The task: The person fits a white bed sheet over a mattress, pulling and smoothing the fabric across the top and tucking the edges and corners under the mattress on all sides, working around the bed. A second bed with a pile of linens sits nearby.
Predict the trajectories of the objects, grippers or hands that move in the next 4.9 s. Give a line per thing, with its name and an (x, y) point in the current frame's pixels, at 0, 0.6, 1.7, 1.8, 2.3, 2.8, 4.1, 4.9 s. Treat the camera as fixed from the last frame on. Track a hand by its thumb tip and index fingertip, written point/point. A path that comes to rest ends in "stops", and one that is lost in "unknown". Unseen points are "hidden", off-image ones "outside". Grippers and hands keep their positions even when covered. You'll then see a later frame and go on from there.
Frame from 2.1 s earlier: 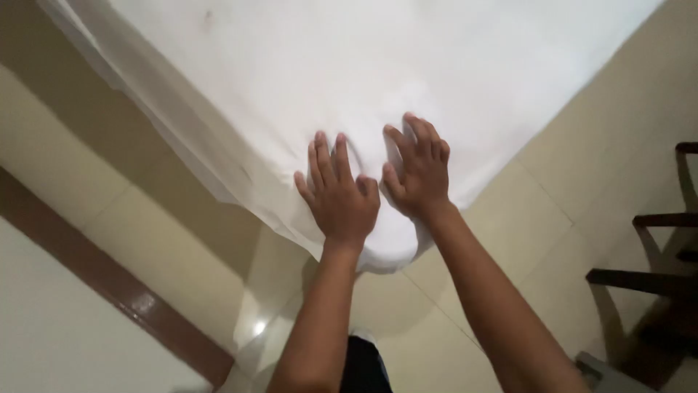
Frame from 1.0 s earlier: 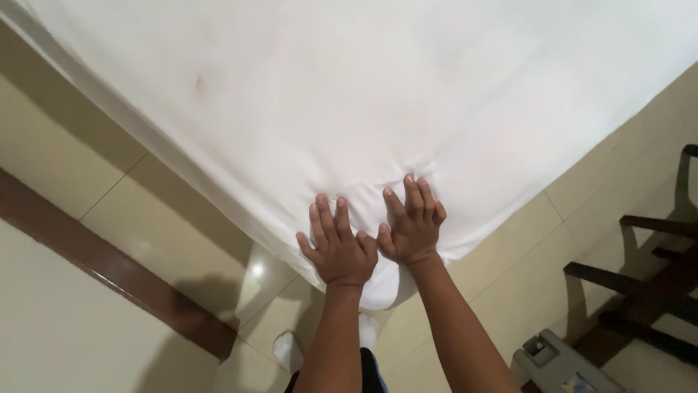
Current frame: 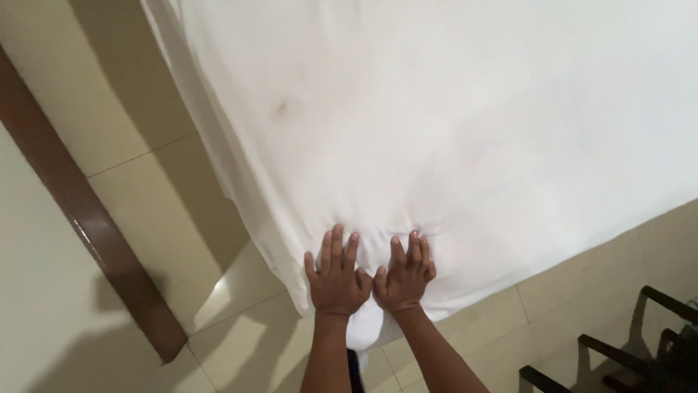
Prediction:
white bed sheet: (414, 136) (418, 127) (461, 143) (463, 143) (474, 143) (472, 148) (444, 189) (439, 161)
left hand: (359, 267)/(353, 233) (357, 265)/(349, 233) (360, 310)/(344, 294) (358, 313)/(346, 300) (374, 324)/(374, 320) (376, 315)/(356, 304) (412, 283)/(391, 254) (404, 292)/(387, 265)
right hand: (382, 265)/(398, 236) (380, 265)/(394, 237) (412, 280)/(405, 262) (408, 279)/(403, 267) (442, 284)/(438, 283) (421, 300)/(422, 285) (459, 251)/(466, 220) (456, 256)/(463, 225)

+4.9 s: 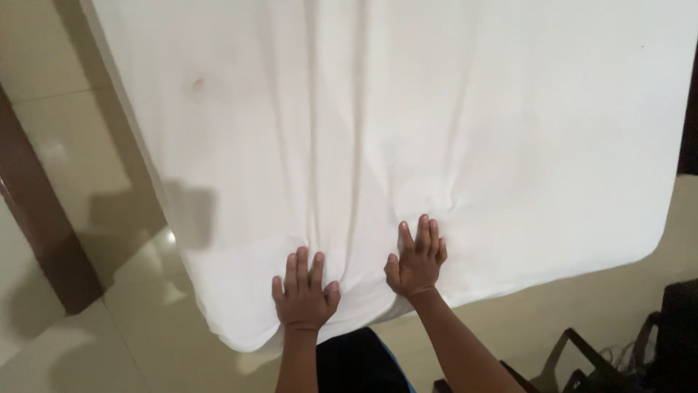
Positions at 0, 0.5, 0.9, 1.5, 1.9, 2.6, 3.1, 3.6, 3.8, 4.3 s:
white bed sheet: (393, 147) (389, 150) (393, 151) (412, 160) (404, 175) (443, 155) (447, 157) (421, 151) (423, 153) (421, 107)
left hand: (332, 280)/(318, 250) (331, 281)/(316, 252) (329, 281)/(316, 252) (323, 276)/(312, 245) (317, 270)/(305, 239) (429, 254)/(431, 253) (463, 268)/(456, 259) (501, 235)/(494, 197) (486, 225)/(481, 190) (476, 219)/(469, 184)
right hand: (393, 251)/(406, 220) (392, 254)/(404, 222) (390, 258)/(405, 226) (394, 255)/(405, 228) (388, 253)/(397, 226) (489, 243)/(483, 240) (506, 256)/(504, 251) (549, 220)/(563, 196) (552, 206)/(568, 179) (551, 198)/(571, 170)

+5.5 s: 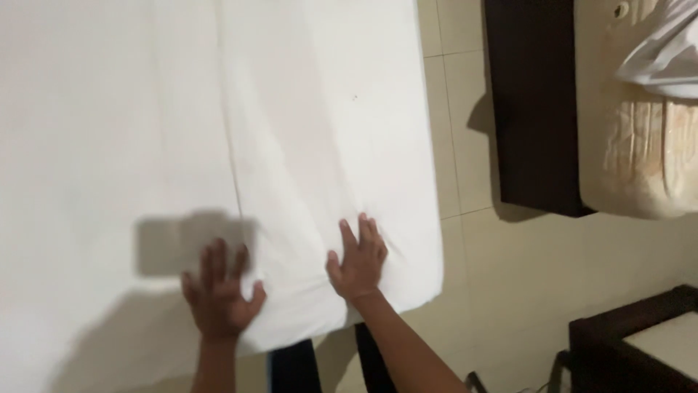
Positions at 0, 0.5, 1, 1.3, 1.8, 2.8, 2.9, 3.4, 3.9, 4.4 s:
white bed sheet: (213, 180) (218, 201) (233, 207) (239, 212) (263, 208) (236, 214) (218, 221) (142, 234) (134, 251) (142, 235)
left hand: (260, 280)/(239, 245) (364, 292)/(343, 269) (399, 304)/(395, 288) (396, 294)/(398, 289) (395, 300)/(398, 296) (411, 321)/(411, 317) (397, 324)/(392, 313) (220, 344)/(213, 328) (169, 347)/(169, 338) (187, 342)/(186, 344)
right hand: (333, 250)/(345, 219) (371, 276)/(366, 253) (411, 286)/(404, 267) (424, 290)/(422, 278) (427, 303)/(427, 292) (425, 308)/(420, 304) (417, 310)/(414, 308) (284, 329)/(280, 311) (227, 315)/(215, 317) (239, 318)/(234, 321)

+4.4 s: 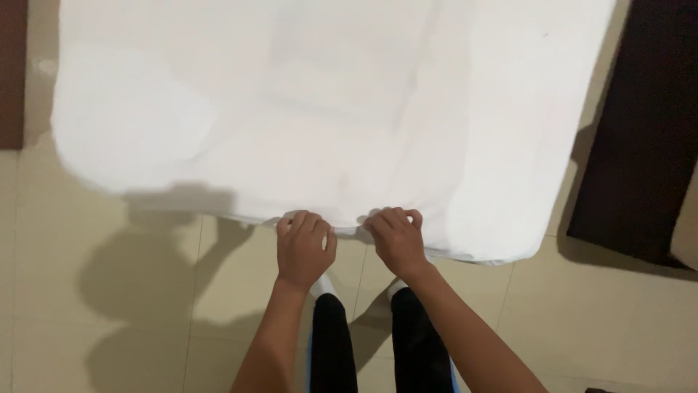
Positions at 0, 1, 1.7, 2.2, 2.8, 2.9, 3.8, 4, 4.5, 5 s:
white bed sheet: (322, 115) (347, 50) (343, 55) (362, 52) (362, 57) (363, 64) (398, 97) (395, 95) (412, 100) (404, 98)
left hand: (330, 228)/(328, 230) (400, 179)/(392, 146) (401, 181)/(392, 148) (405, 179)/(397, 148) (409, 179)/(403, 146) (409, 179)/(404, 145) (497, 235)/(489, 205) (499, 235)/(498, 212) (502, 222)/(507, 218) (489, 219)/(485, 207)
right hand: (375, 224)/(372, 224) (462, 175)/(475, 146) (461, 175)/(472, 146) (464, 178)/(476, 150) (465, 182)/(479, 152) (466, 181)/(481, 151) (509, 232)/(511, 201) (516, 230)/(511, 208) (531, 210)/(517, 208) (522, 212)/(517, 209)

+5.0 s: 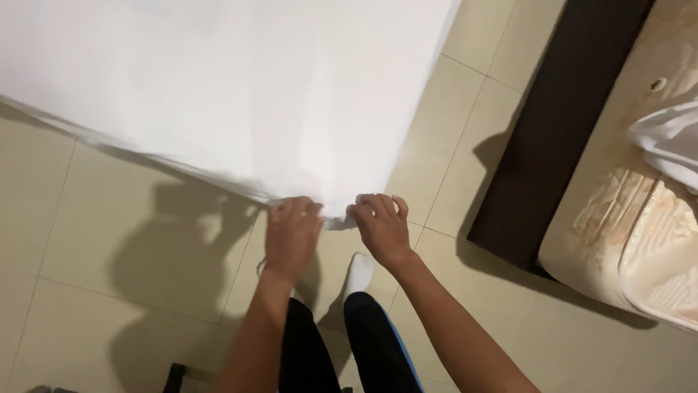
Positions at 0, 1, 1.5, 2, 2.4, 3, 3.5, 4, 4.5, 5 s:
white bed sheet: (227, 90) (182, 72) (176, 97) (152, 64) (170, 37) (165, 24) (163, 21) (165, 29) (176, 46) (176, 45)
left hand: (323, 220)/(319, 208) (238, 185)/(236, 182) (205, 144)/(196, 115) (223, 145)/(203, 103) (240, 159)/(224, 120) (243, 173)/(225, 136) (238, 180)/(217, 144) (239, 179)/(219, 142) (244, 179)/(222, 141) (247, 181)/(229, 146)
right hand: (359, 216)/(352, 213) (310, 202)/(304, 203) (274, 159)/(283, 130) (279, 152)/(293, 118) (295, 166)/(308, 135) (296, 169)/(309, 139) (290, 177)/(302, 148) (290, 177)/(302, 148) (295, 182)/(307, 152) (297, 184)/(310, 155)

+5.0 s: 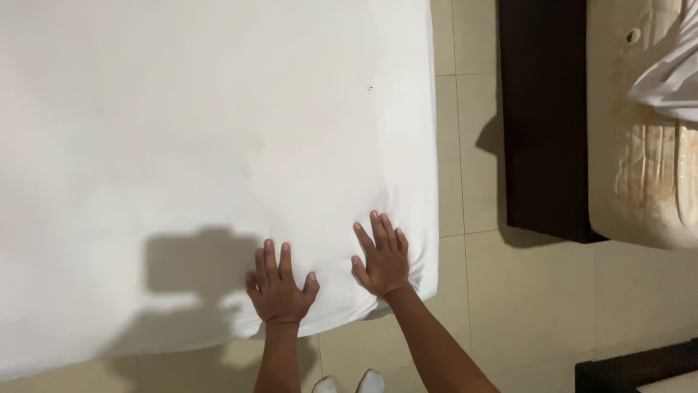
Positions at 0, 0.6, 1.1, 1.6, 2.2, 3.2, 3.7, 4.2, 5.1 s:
white bed sheet: (213, 172) (197, 148) (191, 163) (211, 227) (216, 257) (221, 218) (211, 222) (233, 214) (217, 199)
left hand: (310, 270)/(285, 244) (304, 262)/(279, 234) (307, 252)/(283, 223) (304, 259)/(280, 232) (352, 293)/(354, 272) (370, 304)/(373, 283) (371, 306)/(372, 284) (369, 304)/(375, 287) (350, 334)/(351, 319)
right hand: (355, 256)/(357, 224) (349, 249)/(353, 217) (352, 240)/(359, 210) (360, 264)/(361, 247) (389, 301)/(417, 286) (388, 299)/(388, 299) (359, 298)/(375, 287) (372, 290)/(377, 287) (362, 321)/(361, 317)

